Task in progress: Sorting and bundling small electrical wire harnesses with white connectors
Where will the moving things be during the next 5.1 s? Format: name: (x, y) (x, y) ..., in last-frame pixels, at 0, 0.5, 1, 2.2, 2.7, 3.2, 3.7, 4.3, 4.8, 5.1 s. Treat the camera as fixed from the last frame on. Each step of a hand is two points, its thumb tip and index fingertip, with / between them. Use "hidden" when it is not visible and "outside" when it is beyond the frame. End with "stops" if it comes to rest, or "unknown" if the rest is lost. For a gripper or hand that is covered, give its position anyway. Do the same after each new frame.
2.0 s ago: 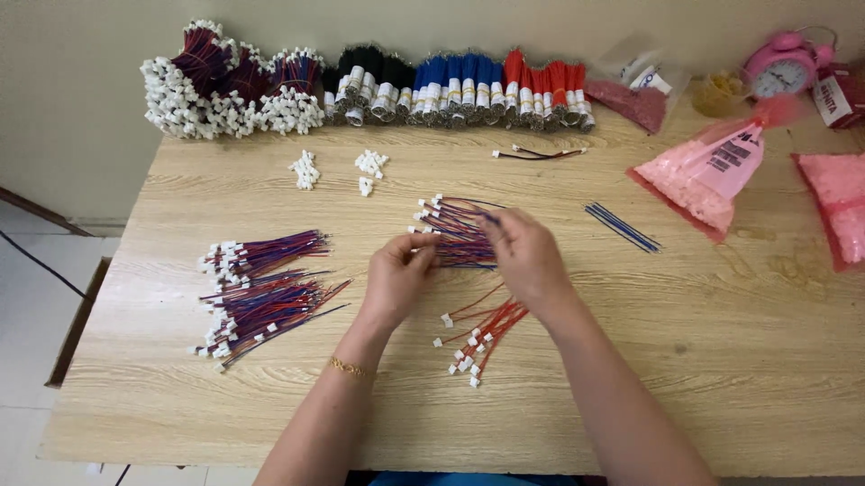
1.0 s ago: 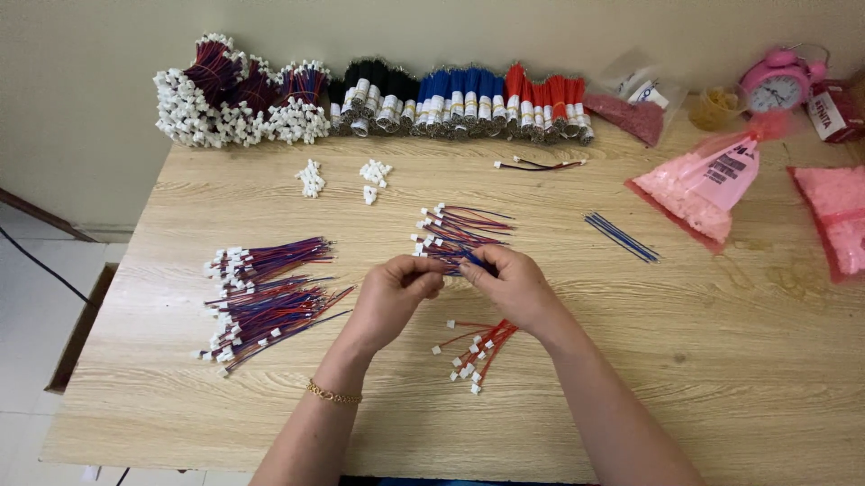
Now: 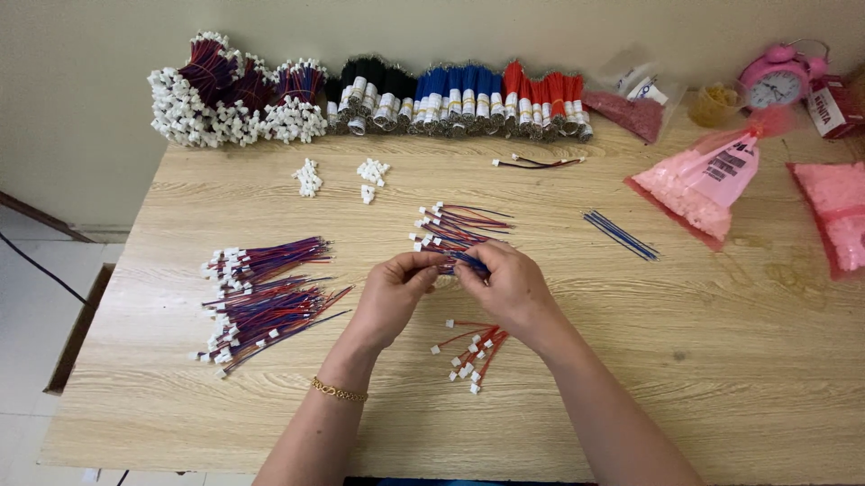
red wire with white connector: (469, 324) (469, 324) (469, 324) (458, 283) (453, 271) (449, 264) stops
left hand: (438, 271)/(443, 257) (439, 274)/(444, 263) (445, 275)/(448, 265) (442, 290)/(446, 276) (447, 269)/(450, 263) (437, 264)/(441, 249) (437, 266)/(439, 247) (437, 265)/(439, 248) (441, 266)/(441, 250) (444, 265)/(444, 250)

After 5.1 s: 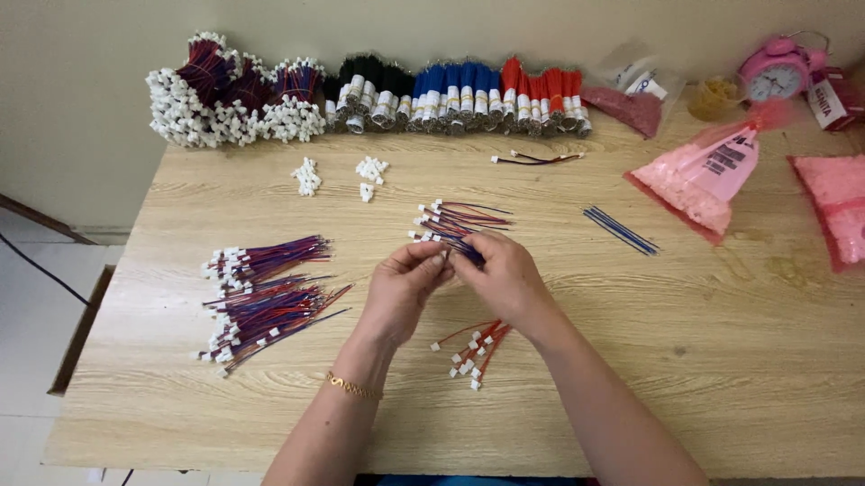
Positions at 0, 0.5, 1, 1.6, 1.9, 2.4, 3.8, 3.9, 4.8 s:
bunch of blue wires: (468, 251) (486, 234) (465, 258) (471, 268) (471, 261) (466, 261) (499, 237) (493, 250) (472, 263)
red wire with white connector: (459, 332) (461, 329) (442, 273) (450, 271) (449, 270) (444, 268) hidden hidden hidden
red wire with white connector: hidden hidden hidden hidden hidden hidden (467, 299) (466, 297) (457, 279)
left hand: (442, 260)/(442, 246) (443, 356)/(442, 325) (427, 290)/(430, 282) (442, 271)/(444, 265) (435, 266)/(443, 259) (426, 258)/(440, 255) (486, 337)/(471, 322) (481, 337)/(471, 328) (451, 268)/(449, 264)
right hand: (452, 258)/(459, 256) (484, 240)/(480, 245) (464, 266)/(462, 262) (459, 276)/(457, 271) (454, 268)/(457, 263) (452, 266)/(454, 260) (493, 240)/(485, 240) (480, 250)/(479, 246) (464, 268)/(461, 268)

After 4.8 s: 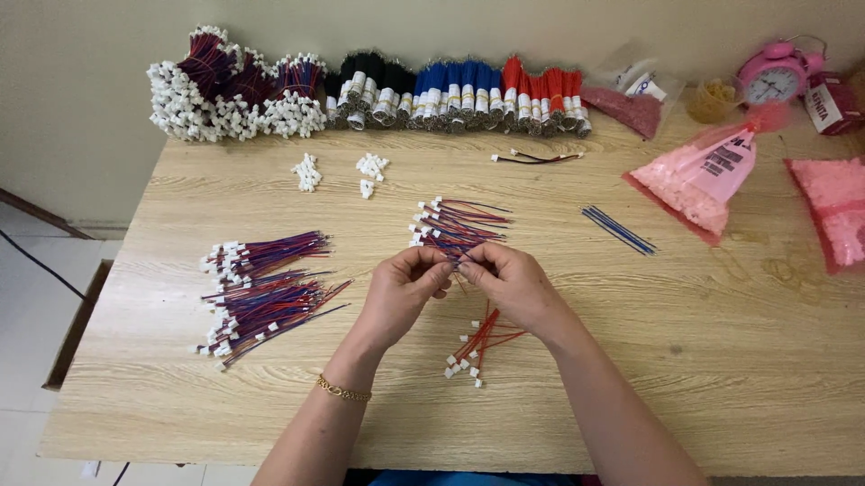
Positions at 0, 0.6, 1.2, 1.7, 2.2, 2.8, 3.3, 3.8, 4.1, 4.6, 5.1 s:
bunch of blue wires: (472, 261) (477, 260) (475, 261) (467, 257) (509, 221) (480, 256) stops
red wire with white connector: (457, 277) (452, 269) (453, 266) (452, 257) hidden hidden hidden hidden hidden hidden hidden
red wire with white connector: hidden hidden hidden hidden (486, 305) (462, 285) (456, 274) (454, 268) stops
left hand: (450, 266)/(448, 262) (438, 261)/(443, 249) (439, 261)/(442, 247) (442, 259)/(444, 248) (473, 322)/(473, 308) (455, 289)/(462, 278) (454, 267)/(453, 265) (436, 253)/(442, 251) stops
right hand: (464, 266)/(461, 265) (459, 265)/(463, 265) (462, 265)/(463, 259) (457, 261)/(460, 253) (506, 227)/(494, 222) (476, 263)/(473, 264) (462, 267)/(459, 264) (460, 269)/(462, 266) (462, 270)/(468, 271) stops

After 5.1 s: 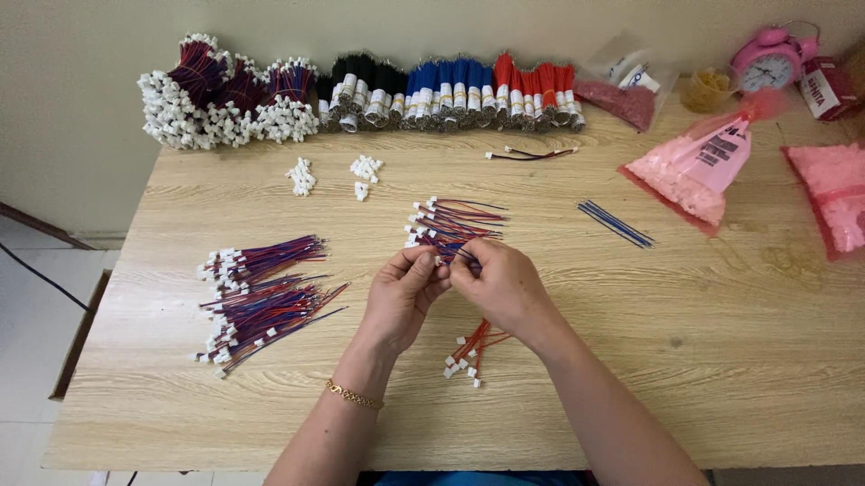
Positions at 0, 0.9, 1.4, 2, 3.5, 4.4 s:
bunch of blue wires: (468, 258) (468, 255) (464, 257) (504, 239) (476, 272) (477, 270)
red wire with white connector: (445, 263) (445, 261) (446, 261) (460, 246) hidden hidden
left hand: (428, 257)/(433, 252) (426, 255)/(434, 248) (432, 254)/(436, 247) (433, 253)/(433, 243) (450, 270)/(452, 265) (431, 259)/(446, 257)
right hand: (456, 268)/(461, 271) (457, 263)/(460, 264) (452, 264)/(459, 264) (491, 233)/(483, 243) (470, 274)/(466, 272) (462, 271)/(464, 272)

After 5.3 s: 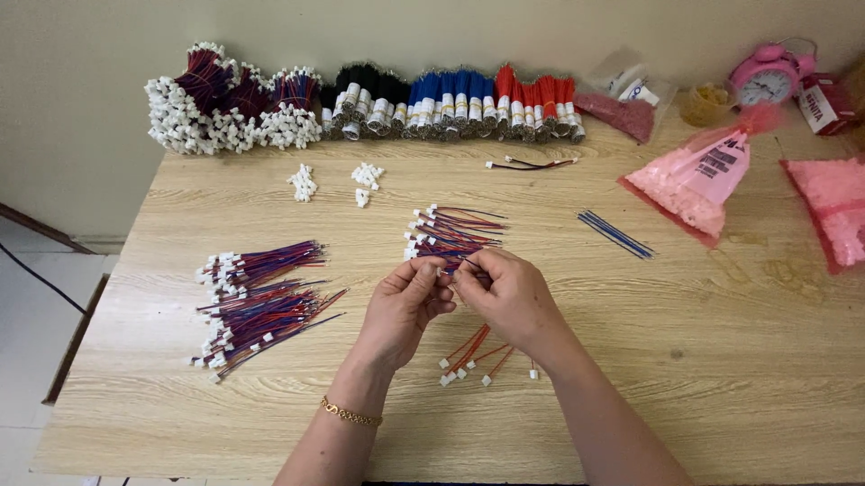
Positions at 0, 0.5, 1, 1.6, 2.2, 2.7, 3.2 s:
bunch of blue wires: (474, 274) (476, 273) (476, 275) (473, 276) (517, 246) (531, 251) (518, 253)
red wire with white connector: (447, 275) (450, 276) (450, 278) (451, 274) (465, 243) hidden hidden
red wire with white connector: (532, 367) (532, 367) (532, 367) (532, 367) (532, 367) (536, 319) (483, 282)
left hand: (429, 265)/(443, 263) (429, 266)/(443, 264) (429, 269)/(443, 266) (433, 267)/(444, 265) (429, 247)/(434, 246) (544, 385)/(526, 375) (470, 287)/(479, 291)
right hand: (459, 276)/(462, 279) (460, 277)/(465, 284) (461, 280)/(468, 290) (458, 276)/(462, 286) (502, 234)/(496, 243) (523, 248)/(528, 263) (510, 254)/(503, 255)

